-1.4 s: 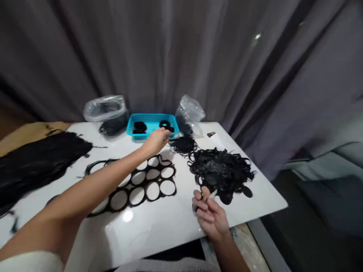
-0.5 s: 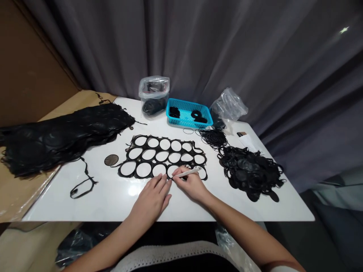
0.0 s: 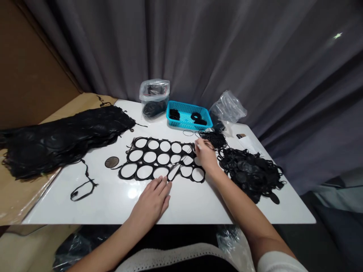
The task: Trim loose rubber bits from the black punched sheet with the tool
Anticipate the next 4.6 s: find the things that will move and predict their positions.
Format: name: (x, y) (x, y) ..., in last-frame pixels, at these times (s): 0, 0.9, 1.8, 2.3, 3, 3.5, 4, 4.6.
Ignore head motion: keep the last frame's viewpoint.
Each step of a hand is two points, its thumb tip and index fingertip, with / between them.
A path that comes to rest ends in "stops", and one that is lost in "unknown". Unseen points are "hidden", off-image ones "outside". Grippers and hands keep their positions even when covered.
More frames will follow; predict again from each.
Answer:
white pen-shaped trimming tool: (200, 141) (173, 176) (188, 138) (174, 157) (169, 174) (182, 135) (176, 144) (175, 147)
bunch of thin black rubber rings: hidden (174, 166) (183, 136) (163, 157) (162, 159) (172, 140) stops
left hand: (168, 195)/(172, 184) (158, 198)/(159, 185) (155, 197)/(158, 186) (162, 183)/(161, 169) (161, 182)/(161, 168) (161, 168)/(163, 154) stops
right hand: (196, 149)/(194, 148) (161, 181)/(162, 184) (181, 137)/(182, 140) (163, 164)/(166, 166) (165, 166)/(162, 165) (169, 140)/(175, 142) (164, 150)/(169, 152) (164, 149)/(167, 152)

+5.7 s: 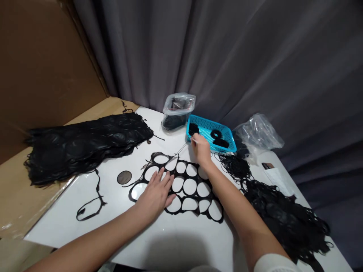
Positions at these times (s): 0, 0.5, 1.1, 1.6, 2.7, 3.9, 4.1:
white pen-shaped trimming tool: (195, 140) (179, 145) (168, 158) (194, 134) (159, 171) (183, 157) (176, 167)
black punched rubber sheet: (178, 185) (178, 187) (177, 187) (176, 186) (177, 191) (177, 194) (177, 194)
bunch of thin black rubber rings: hidden (168, 152) (165, 155) hidden (150, 162) (168, 165) (165, 172)
left hand: (174, 193)/(174, 177) (160, 184)/(158, 168) (158, 183)/(157, 169) (157, 182)/(157, 169) (146, 199)/(147, 186) (157, 206)/(159, 191) (156, 204)/(159, 191)
right hand: (193, 141)/(191, 144) (163, 153)/(168, 154) (158, 165)/(161, 166) (181, 136)/(184, 139) (149, 181)/(153, 182) (169, 165)/(175, 167) (164, 178)/(169, 179)

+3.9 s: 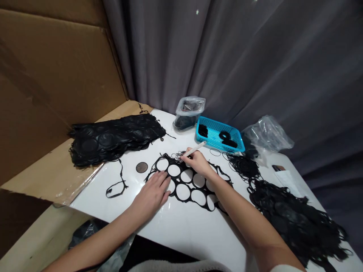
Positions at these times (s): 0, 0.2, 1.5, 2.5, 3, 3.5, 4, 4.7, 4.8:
white pen-shaped trimming tool: (193, 150) (187, 159) (204, 160) (185, 167) (188, 174) (204, 146) (187, 176) (184, 189) (183, 190)
black punched rubber sheet: (187, 181) (187, 181) (191, 182) (188, 177) (188, 176) (185, 174) (190, 179) stops
bunch of thin black rubber rings: (179, 156) (178, 162) (191, 166) (181, 164) (180, 164) (209, 141) (174, 176) (176, 183) (176, 183)
left hand: (170, 190)/(171, 179) (169, 189)/(171, 179) (184, 159)/(185, 142) (171, 191)/(173, 178) (171, 190)/(172, 178) (170, 189)/(173, 178) (167, 212)/(169, 198) stops
right hand: (181, 157)/(186, 159) (177, 167)/(181, 169) (198, 170)/(198, 169) (173, 173)/(175, 175) (175, 175)/(178, 177) (198, 147)/(198, 150) (172, 186)/(178, 188) (171, 195)/(175, 199) (172, 195)/(175, 198)

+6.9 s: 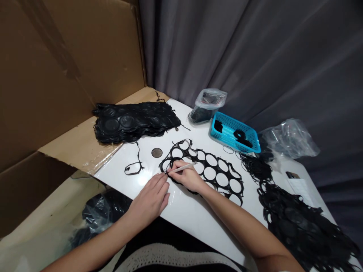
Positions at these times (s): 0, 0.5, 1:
white pen-shaped trimming tool: (183, 168) (179, 187) (237, 129)
black punched rubber sheet: (202, 169) (201, 169) (216, 174)
bunch of thin black rubber rings: (171, 163) (170, 165) (214, 143)
left hand: (168, 193)/(169, 187) (167, 191)/(168, 185) (187, 167)/(191, 150)
right hand: (170, 173)/(174, 176) (171, 178)/(172, 177) (217, 145)/(224, 144)

